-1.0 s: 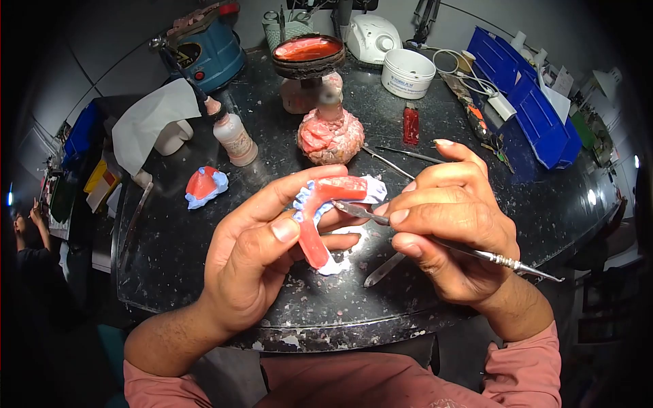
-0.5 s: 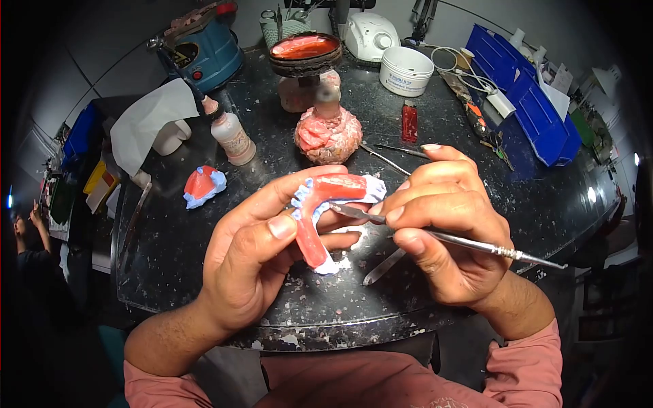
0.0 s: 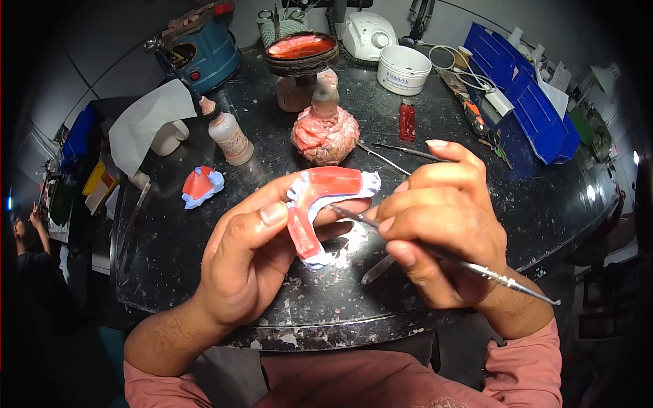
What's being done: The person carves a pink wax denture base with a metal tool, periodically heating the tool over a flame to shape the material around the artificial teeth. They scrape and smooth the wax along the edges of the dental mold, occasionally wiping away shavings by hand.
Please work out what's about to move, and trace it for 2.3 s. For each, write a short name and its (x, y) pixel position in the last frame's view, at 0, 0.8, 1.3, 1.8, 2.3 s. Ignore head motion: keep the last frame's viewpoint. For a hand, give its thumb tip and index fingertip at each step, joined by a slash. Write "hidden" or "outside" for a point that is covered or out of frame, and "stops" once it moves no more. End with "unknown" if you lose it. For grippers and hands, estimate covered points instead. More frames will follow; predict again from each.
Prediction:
horseshoe-shaped pink wax denture on blue mold: (314, 200) (308, 197) (286, 213) (284, 239) (290, 238)
metal wax carving tool: (447, 256) (469, 272) (502, 167) (410, 255) (401, 263)
left hand: (269, 196)/(332, 173) (268, 210)/(328, 165) (322, 245)/(300, 164) (330, 254)/(285, 222) (329, 251)/(282, 204)
right hand: (385, 247)/(390, 232) (424, 302)/(415, 276) (486, 159)/(435, 115) (382, 258)/(375, 237) (363, 265)/(367, 248)

